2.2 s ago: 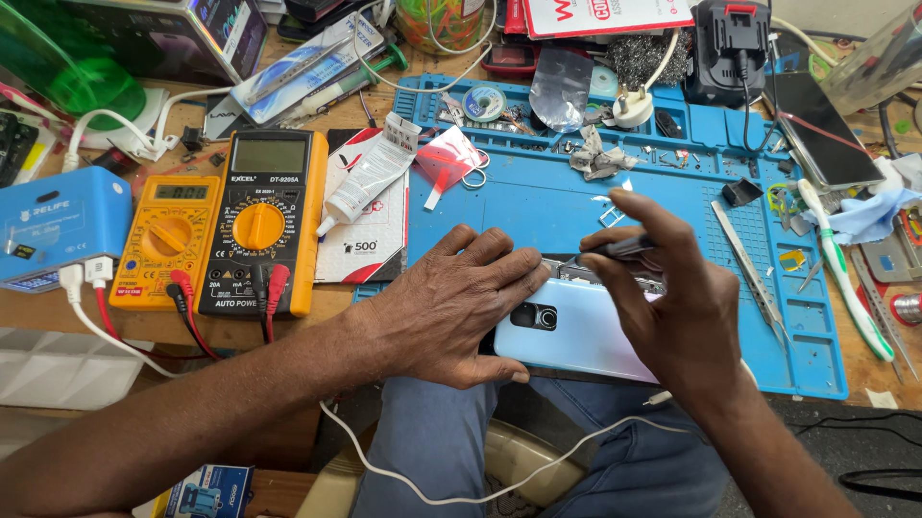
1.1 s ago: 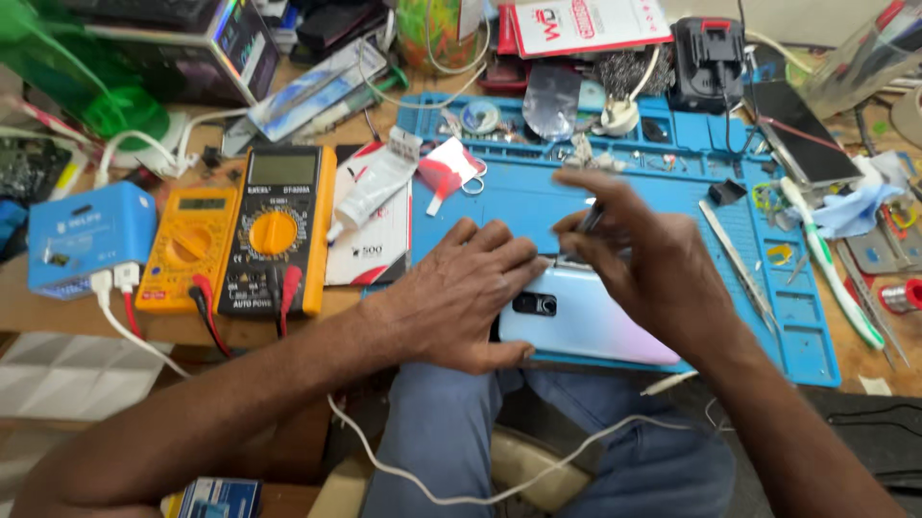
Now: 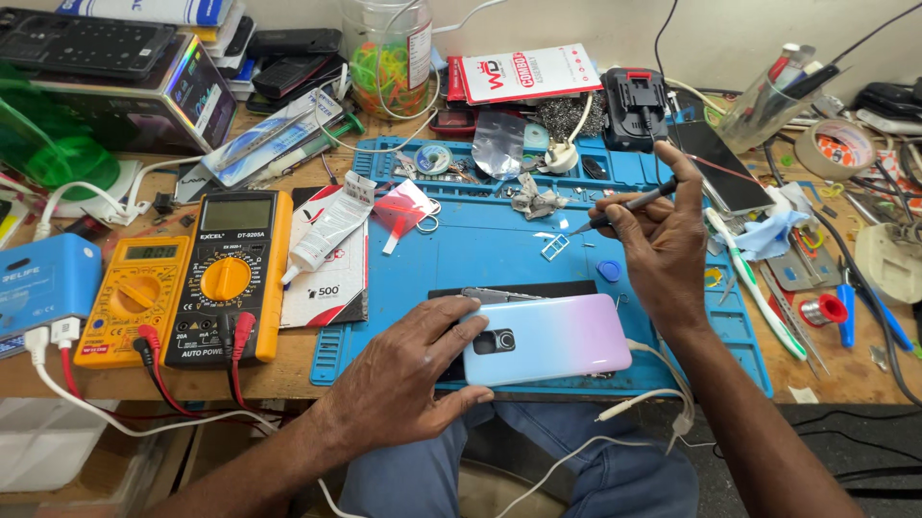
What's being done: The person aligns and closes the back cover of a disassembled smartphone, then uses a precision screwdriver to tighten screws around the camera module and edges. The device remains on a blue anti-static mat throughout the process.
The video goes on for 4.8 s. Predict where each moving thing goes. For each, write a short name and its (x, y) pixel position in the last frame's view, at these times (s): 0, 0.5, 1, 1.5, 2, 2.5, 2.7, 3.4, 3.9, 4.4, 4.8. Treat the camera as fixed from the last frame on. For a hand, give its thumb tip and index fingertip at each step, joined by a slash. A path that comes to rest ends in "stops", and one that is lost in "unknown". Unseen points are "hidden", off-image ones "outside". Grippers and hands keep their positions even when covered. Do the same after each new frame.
precision screwdriver: (625, 209) (609, 204) (579, 237) (532, 277) (528, 275) (526, 276) (529, 276) (530, 278) (527, 281) (525, 285) (512, 284)
blue-pink phone back cover: (547, 340) (543, 339) (537, 335) (524, 329) (517, 328) stops
black opened smartphone body: (504, 295) (499, 296) (491, 296) (465, 299) (458, 309) (458, 326) (457, 327) (456, 329) stops
left hand: (485, 399)/(480, 318) (482, 403)/(476, 327) (474, 392)/(474, 334) (467, 394)/(465, 335) (447, 351)/(449, 301) (443, 339)/(451, 295) (444, 339)/(453, 296) (444, 339)/(456, 295) (444, 342)/(452, 295) (442, 357)/(444, 272) (454, 368)/(448, 274)
right hand: (613, 207)/(659, 148) (596, 206)/(637, 144) (558, 243)/(601, 182) (522, 285)/(550, 240) (517, 286)/(543, 240) (517, 286)/(543, 241) (518, 286)/(544, 240) (521, 285)/(551, 241) (517, 290)/(546, 246) (513, 295)/(541, 253) (493, 291)/(511, 243)

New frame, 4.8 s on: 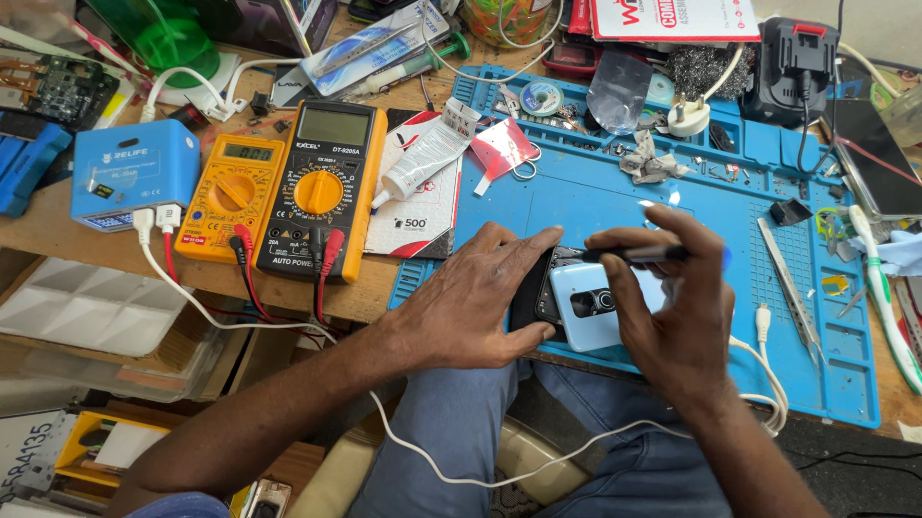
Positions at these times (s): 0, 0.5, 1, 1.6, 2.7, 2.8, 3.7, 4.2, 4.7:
precision screwdriver: (634, 255) (584, 236) (582, 220) (588, 223) hidden hidden (815, 266) (817, 186) (767, 202)
blue-pink phone back cover: (617, 305) (604, 315) (607, 317) (614, 321) (631, 315) (628, 312) (639, 322) stops
black opened smartphone body: (546, 296) (547, 299) (556, 285) (567, 267) (624, 263) (623, 262) (648, 270) stops
left hand: (538, 331)/(550, 230) (547, 329)/(549, 215) (551, 332)/(552, 231) (552, 330)/(553, 210) (557, 350)/(587, 244) (555, 351)/(586, 242) (567, 360)/(586, 260) stops
right hand: (605, 258)/(648, 207) (564, 246)/(569, 173) (552, 238)/(555, 161) (570, 241)/(576, 169) (661, 364)/(672, 265) (651, 369)/(671, 270) (914, 186)/(831, 209) (811, 189)/(817, 184) (739, 203)/(765, 192)

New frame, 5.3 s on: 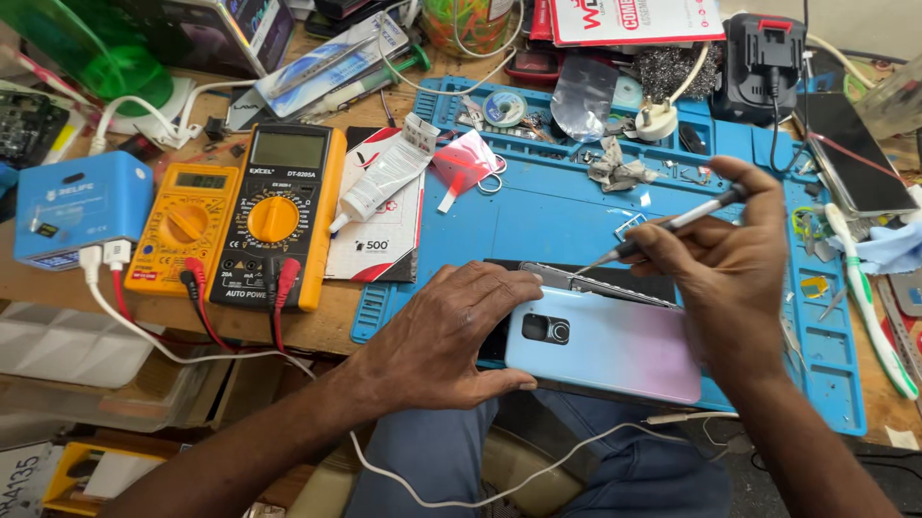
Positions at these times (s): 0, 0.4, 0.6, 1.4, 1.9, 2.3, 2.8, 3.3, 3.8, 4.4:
precision screwdriver: (663, 227) (637, 220) (635, 220) (634, 227) (632, 230) (628, 235) (556, 233) (576, 222) (579, 222) (563, 230)
black opened smartphone body: (598, 286) (590, 287) (590, 286) (589, 286) (588, 288) (585, 287) (567, 283) (577, 278) stops
right hand: (652, 229)/(707, 174) (616, 223)/(664, 175) (613, 227)/(663, 176) (608, 236)/(664, 184) (607, 241)/(661, 191) (596, 246)/(648, 192) (538, 238)/(538, 170) (566, 234)/(571, 165) (559, 240)/(562, 162) (543, 243)/(539, 168)

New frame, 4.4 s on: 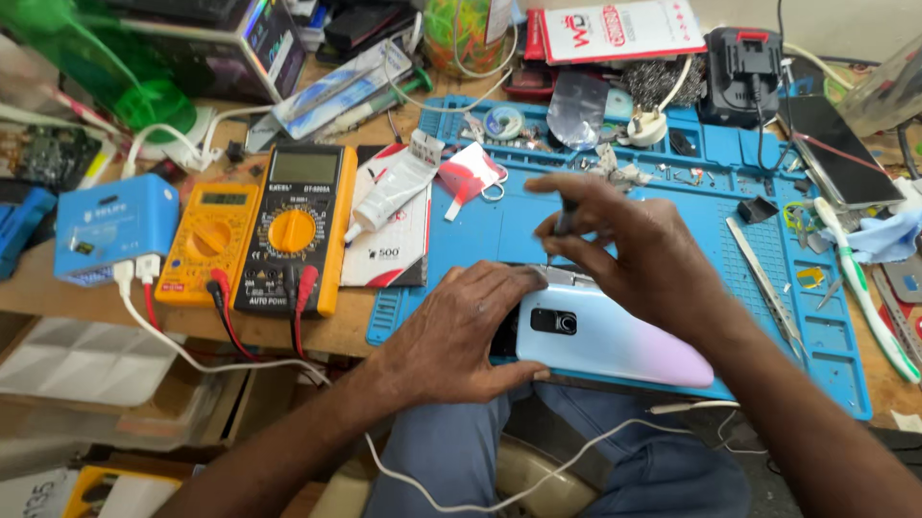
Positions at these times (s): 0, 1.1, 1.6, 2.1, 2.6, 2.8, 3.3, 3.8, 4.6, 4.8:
precision screwdriver: (559, 230) (780, 302) (818, 285) (742, 197) (711, 187) (716, 191) (620, 230) (615, 234) (564, 260) (575, 246)
blue-pink phone back cover: (614, 337) (606, 325) (608, 319) (611, 316) (609, 310) (607, 310) (590, 311) (590, 312) (579, 317) (581, 313)
black opened smartphone body: (575, 279) (600, 356) stops
left hand: (542, 382)/(539, 288) (538, 361)/(540, 262) (537, 350)/(539, 254) (544, 344)/(544, 250) (543, 341)/(542, 248) (540, 342)/(540, 247) (538, 346)/(539, 247) stops
right hand: (542, 244)/(534, 176) (775, 296)/(796, 231) (867, 261)/(849, 257) (712, 208)/(805, 137) (679, 205)/(753, 137) (685, 203)/(766, 133) (598, 244)/(652, 175) (594, 250)/(646, 180) (540, 275)/(550, 211) (546, 249)/(558, 187)

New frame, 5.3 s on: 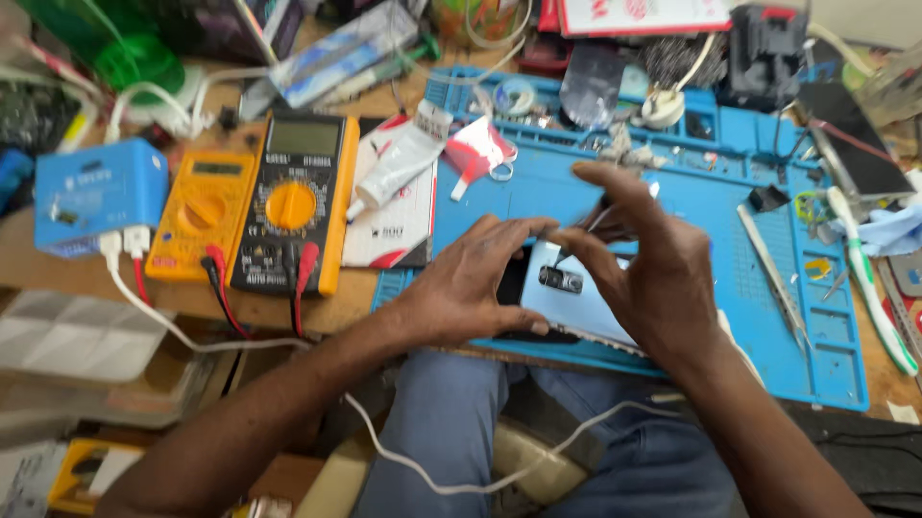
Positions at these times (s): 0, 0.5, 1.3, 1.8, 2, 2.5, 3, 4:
precision screwdriver: (591, 226) (591, 240) (741, 263) (694, 291) (703, 295) (708, 300) (727, 258) (763, 184)
blue-pink phone back cover: (594, 299) (599, 312) (621, 314) (625, 299) (630, 293) (642, 294) (611, 313) (618, 319)
black opened smartphone body: (598, 340) (598, 340) (598, 340) (598, 340) (598, 340) (623, 336) hidden hidden
left hand: (544, 333)/(553, 225) (553, 338)/(561, 222) (551, 334)/(553, 228) (553, 288)/(550, 227) (546, 274)/(545, 223) (545, 314)/(533, 277) (546, 336)/(549, 238) (544, 360)/(548, 265)
right hand: (563, 246)/(577, 179) (571, 246)/(580, 172) (672, 303)/(708, 206) (647, 351)/(655, 263) (652, 341)/(657, 265) (659, 341)/(665, 276) (684, 344)/(690, 258) (731, 193)/(759, 173)

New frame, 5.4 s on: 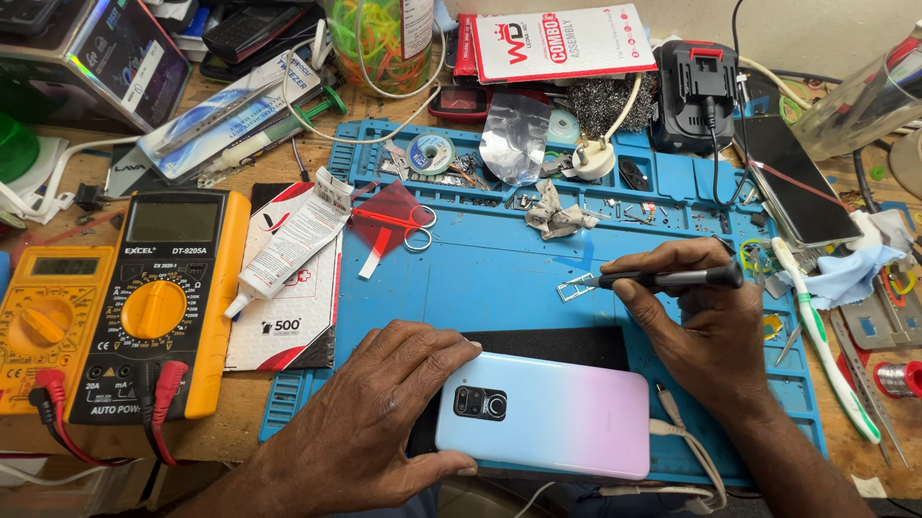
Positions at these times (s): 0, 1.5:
precision screwdriver: (666, 279) (608, 444)
blue-pink phone back cover: (543, 414) (559, 387)
left hand: (465, 474)/(467, 354) (492, 414)/(460, 357)
right hand: (624, 291)/(646, 264) (603, 443)/(674, 432)

